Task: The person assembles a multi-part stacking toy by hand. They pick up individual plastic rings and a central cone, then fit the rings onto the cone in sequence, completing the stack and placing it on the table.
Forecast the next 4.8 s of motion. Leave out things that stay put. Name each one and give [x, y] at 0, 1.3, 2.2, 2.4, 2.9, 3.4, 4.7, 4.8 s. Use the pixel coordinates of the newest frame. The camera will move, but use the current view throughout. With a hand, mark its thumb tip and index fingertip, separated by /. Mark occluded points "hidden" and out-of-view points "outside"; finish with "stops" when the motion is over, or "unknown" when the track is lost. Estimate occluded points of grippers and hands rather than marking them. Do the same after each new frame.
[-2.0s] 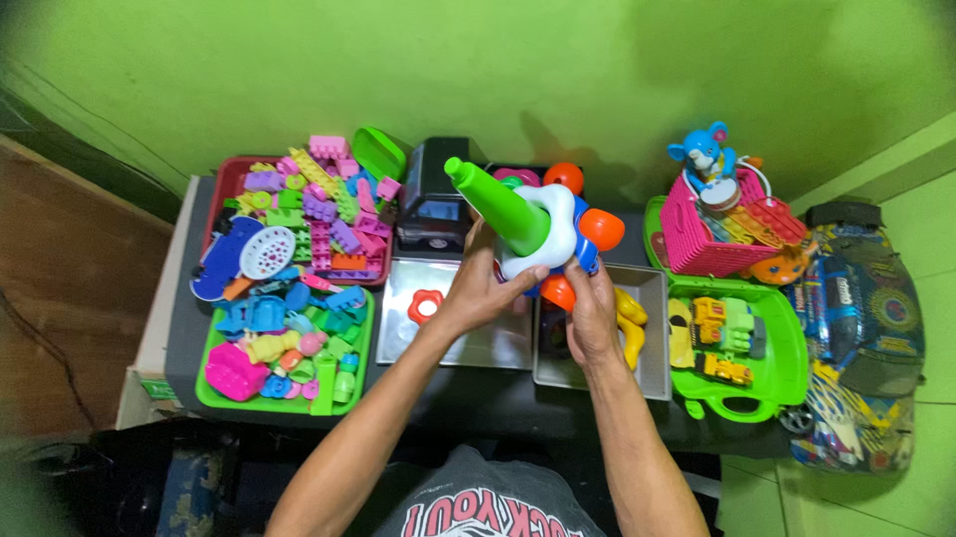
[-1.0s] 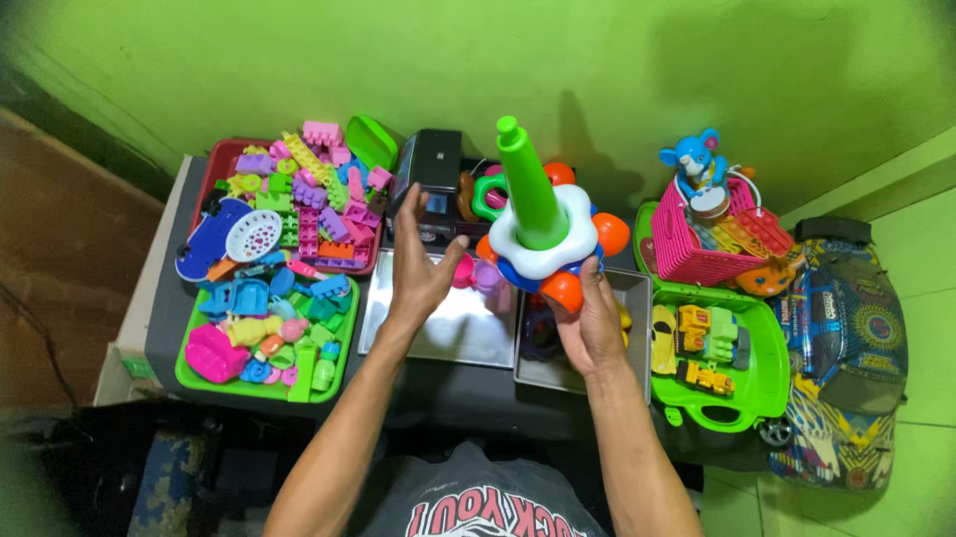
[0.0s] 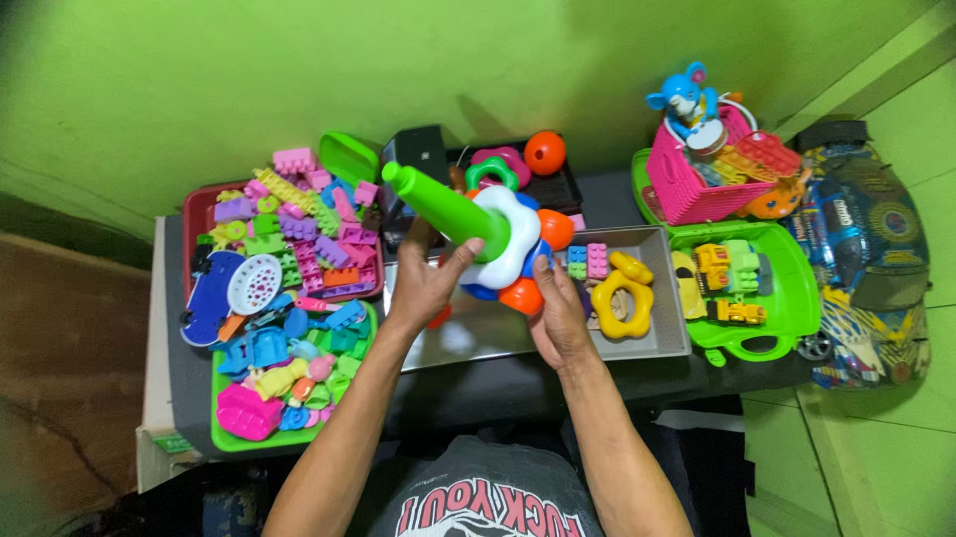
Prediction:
stacking toy base with green cone and white ring: [494, 239] [441, 268] [493, 277] [528, 263] [545, 247] [548, 199] [418, 258] [439, 275]
large yellow flower ring: [621, 306] [603, 234] [476, 223] [515, 211] [556, 242] [546, 191] [399, 257] [430, 273]
left hand: [479, 246]/[456, 204] [461, 263]/[421, 223] [504, 264]/[473, 217] [544, 280]/[499, 204] [514, 222]/[512, 183] [496, 282]/[480, 252] [384, 256]/[372, 255] [420, 275]/[396, 267]
right hand: [543, 258]/[526, 232] [626, 247]/[619, 230] [543, 252]/[529, 235] [577, 247]/[550, 232] [610, 231]/[566, 224] [618, 209]/[575, 190] [585, 250]/[585, 244] [567, 237]/[566, 230]

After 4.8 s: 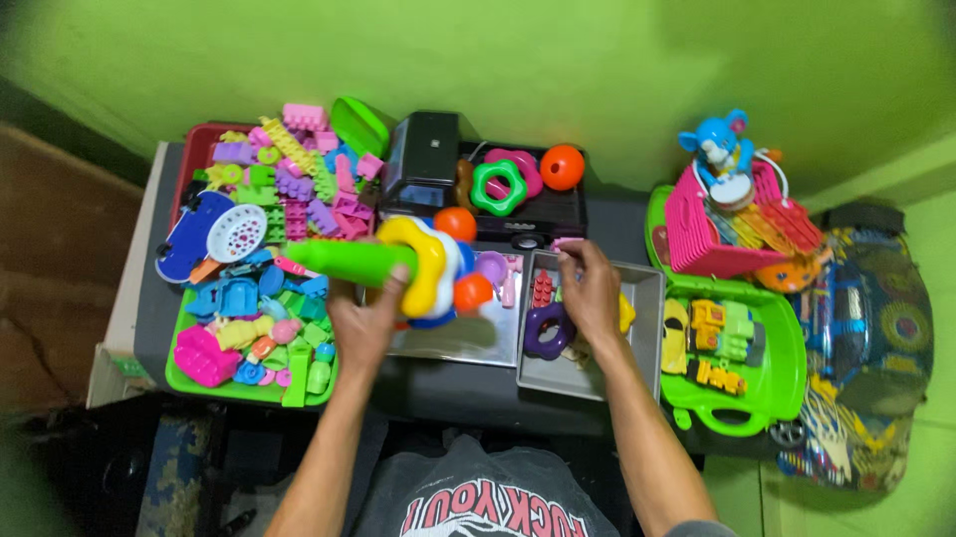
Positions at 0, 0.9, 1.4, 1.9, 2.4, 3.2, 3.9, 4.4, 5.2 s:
stacking toy base with green cone and white ring: [421, 270] [365, 268] [421, 259] [463, 303] [577, 261] [528, 217] [539, 237] [445, 271] [423, 285]
large yellow flower ring: [411, 267] [354, 266] [432, 265] [466, 311] [576, 255] [507, 218] [522, 229] [435, 271] [415, 286]
pink flower ring: [512, 173] [527, 186] [523, 229] [462, 251] [554, 238] [478, 214] [494, 216] [407, 266] [425, 272]
purple flower ring: [548, 330] [548, 330] [548, 330] [548, 330] hidden hidden hidden [547, 326] [495, 268]
left hand: [400, 267]/[379, 252] [341, 273]/[316, 244] [447, 271]/[427, 225] [486, 280]/[454, 225] [547, 289]/[469, 193] [476, 260]/[423, 189] [433, 245]/[408, 193] [382, 269]/[366, 252] [437, 284]/[417, 248]
right hand: [565, 256]/[565, 248] [537, 209]/[540, 184] [590, 232]/[564, 225] [560, 259]/[568, 241] [624, 273]/[596, 248] [546, 258]/[552, 243] [556, 272]/[560, 250] [547, 326]/[559, 306] [515, 265]/[531, 241]

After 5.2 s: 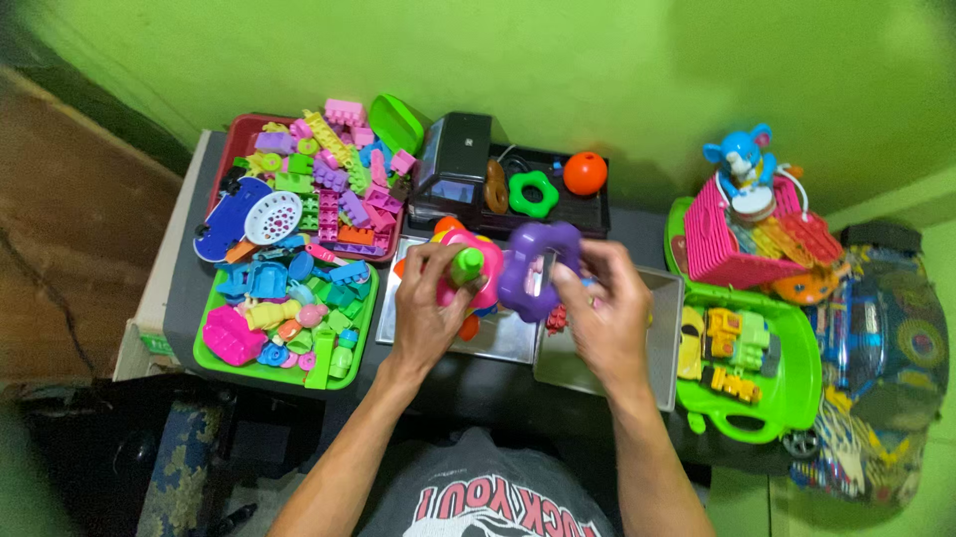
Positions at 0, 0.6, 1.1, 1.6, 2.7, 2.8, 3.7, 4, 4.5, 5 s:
stacking toy base with green cone and white ring: [463, 283] [491, 292] [539, 285] [588, 235] [468, 260] [443, 260] [468, 276] [459, 286] [451, 281] [455, 289]
large yellow flower ring: [456, 283] [488, 296] [540, 279] [570, 231] [459, 253] [440, 253] [468, 276] [460, 289] [452, 288] [458, 284]
pink flower ring: [468, 270] [490, 281] [536, 263] [549, 226] [443, 242] [427, 246] [459, 270] stops
purple flower ring: [539, 268] [473, 240] [532, 233] [524, 223] [414, 225] [402, 230] [448, 260] stops
green flower ring: [532, 192] [532, 192] [532, 192] [532, 192] [532, 192] [532, 192] [531, 196] [535, 192] [533, 190] [455, 223]
left hand: [475, 284]/[461, 248] [488, 278]/[477, 238] [525, 284]/[500, 195] [495, 214]/[492, 191] [400, 220]/[399, 193] [393, 228]/[390, 199] [447, 269]/[431, 236] [457, 275]/[438, 240] [457, 270]/[436, 242] [458, 274]/[450, 237]
right hand: [557, 268]/[573, 247] [573, 294]/[557, 280] [599, 284]/[573, 266] [633, 265]/[625, 240] [521, 289]/[517, 266] [535, 296]/[529, 281] [533, 218]/[541, 202] [526, 211]/[537, 204] [521, 210]/[535, 203] [458, 268]/[466, 232]

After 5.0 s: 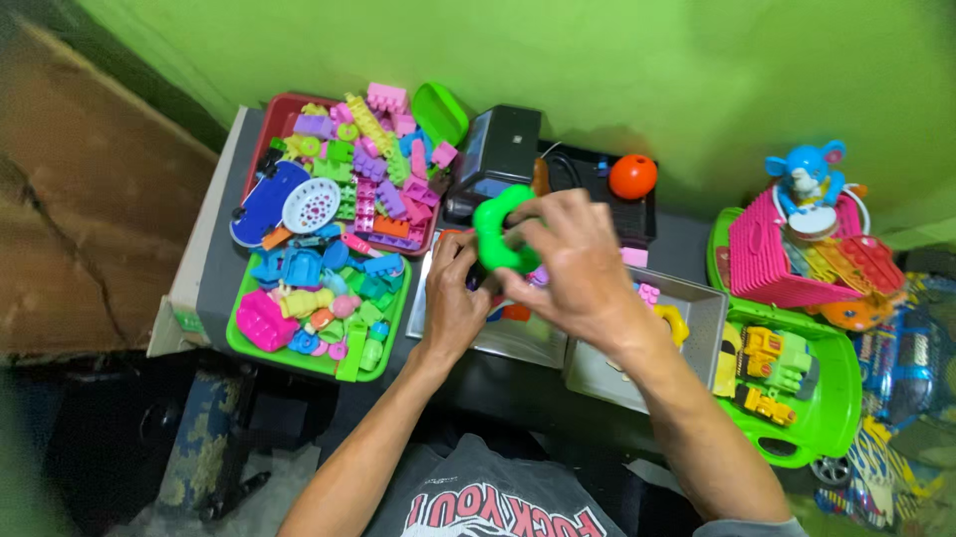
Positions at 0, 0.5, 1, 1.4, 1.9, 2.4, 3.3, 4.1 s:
stacking toy base with green cone and white ring: [496, 294] [515, 294] [521, 323] [567, 322] [659, 316] [770, 362] [777, 449] [593, 321]
large yellow flower ring: [504, 292] [514, 289] [519, 327] [567, 322] [660, 313] [772, 355] [779, 446] [594, 311]
pink flower ring: [500, 283] [509, 281] [521, 311] [570, 309] [658, 301] [769, 343] [788, 433] [594, 297]
purple flower ring: [496, 271] [500, 268] [523, 295] [573, 294] [659, 288] [769, 328] [802, 419] [595, 281]
green flower ring: [508, 231] [472, 233] [519, 275] [578, 278] [690, 272] [820, 322] [877, 440] [599, 285]
small yellow flower ring: [669, 325] [669, 325] [669, 325] [669, 325] [679, 338] [690, 351] [685, 338] [595, 244]
left hand: [499, 277]/[494, 239] [494, 263]/[483, 232] [516, 318]/[482, 207] [553, 319]/[525, 205] [697, 370]/[650, 263] [699, 354]/[717, 337] [681, 362]/[693, 341] [582, 274]/[588, 245]
right hand: [507, 278]/[518, 241] [589, 270]/[589, 254] [575, 315]/[551, 286] [622, 320]/[594, 285] [714, 337]/[682, 300] [831, 381]/[797, 344] [840, 492]/[813, 445] [642, 347]/[626, 309]

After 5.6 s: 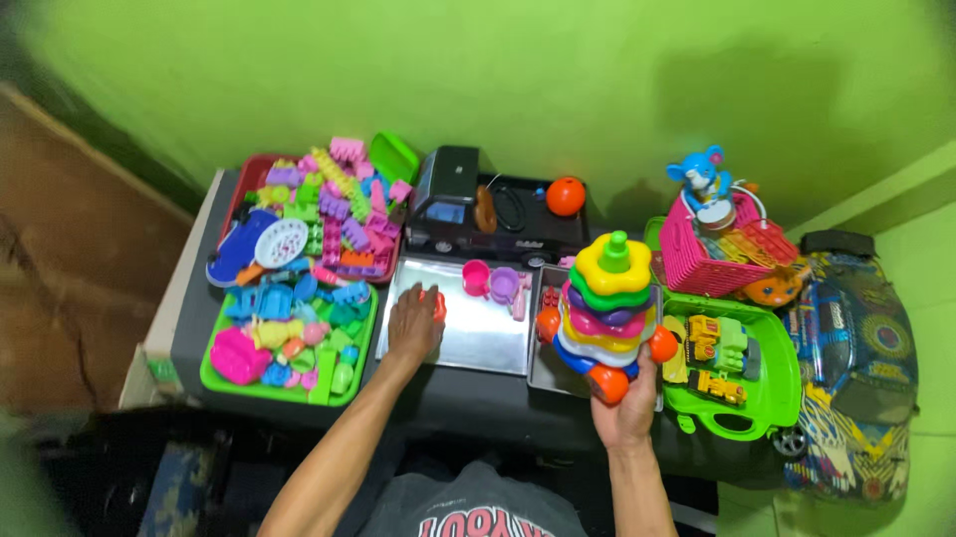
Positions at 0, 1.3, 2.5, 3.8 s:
stacking toy base with green cone and white ring: [603, 331] [536, 319] [437, 298] [409, 261]
large yellow flower ring: [605, 325] [532, 316] [438, 300] [421, 263]
pink flower ring: [606, 315] [527, 308] [437, 293] [438, 267]
purple flower ring: [608, 301] [522, 299] [434, 286] [456, 270]
green flower ring: [609, 286] [514, 290] [433, 278] [474, 275]
small yellow flower ring: [614, 265] [507, 279] [431, 271] [493, 278]
small orange flower ring: [435, 306] [500, 260] [428, 261] [518, 283]
orange ball topper: [565, 195] [565, 195] [554, 198] [562, 295]
left hand: [439, 319]/[432, 281] [502, 292]/[469, 216] [386, 293]/[410, 281] [398, 274]/[395, 266]
right hand: [646, 344]/[627, 320] [582, 326]/[565, 304] [544, 206]/[573, 177] [540, 314]/[563, 245]

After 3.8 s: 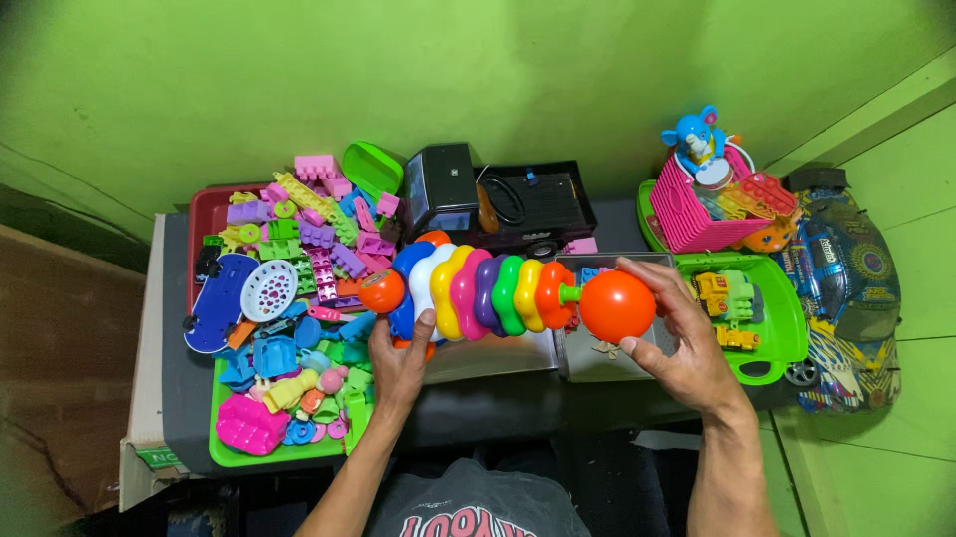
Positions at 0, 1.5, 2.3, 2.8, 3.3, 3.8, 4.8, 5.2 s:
stacking toy base with green cone and white ring: [433, 292] [654, 215] [651, 202] [634, 211] [636, 215] [626, 198] [578, 189] [549, 182]
large yellow flower ring: [447, 292] [654, 212] [651, 198] [636, 207] [638, 212] [627, 195] [580, 186] [548, 178]
pink flower ring: [466, 292] [668, 204] [663, 190] [638, 194] [643, 201] [631, 184] [582, 174] [547, 167]
purple flower ring: [487, 292] [686, 193] [679, 180] [642, 179] [648, 188] [636, 171] [584, 158] [543, 151]
green flower ring: [508, 294] [704, 182] [696, 170] [647, 162] [657, 175] [645, 157] [589, 143] [542, 136]
small yellow flower ring: [529, 294] [720, 170] [712, 159] [651, 146] [664, 160] [654, 141] [593, 129] [540, 120]
small orange flower ring: [554, 294] [738, 156] [730, 147] [656, 129] [673, 147] [662, 125] [597, 113] [537, 105]
orange ball topper: [617, 306] [816, 119] [782, 117] [686, 81] [715, 116] [703, 73] [621, 64] [550, 51]
brown ring-handled rattle: [485, 209] [485, 209] [485, 209] [485, 209] [485, 209] hidden hidden [506, 206]
left hand: [429, 312]/[416, 298] [623, 212]/[625, 216] [615, 195]/[616, 206] [597, 192]/[606, 195] [611, 168]/[578, 157] [714, 112]/[708, 48] [501, 196]/[502, 179] [515, 205]/[513, 138]
right hand: [621, 343]/[625, 262] [671, 240]/[714, 185] [645, 219]/[712, 179] [696, 204]/[666, 203] [685, 209]/[662, 202] [672, 190]/[652, 186] [621, 178]/[596, 174] [585, 169]/[560, 168]

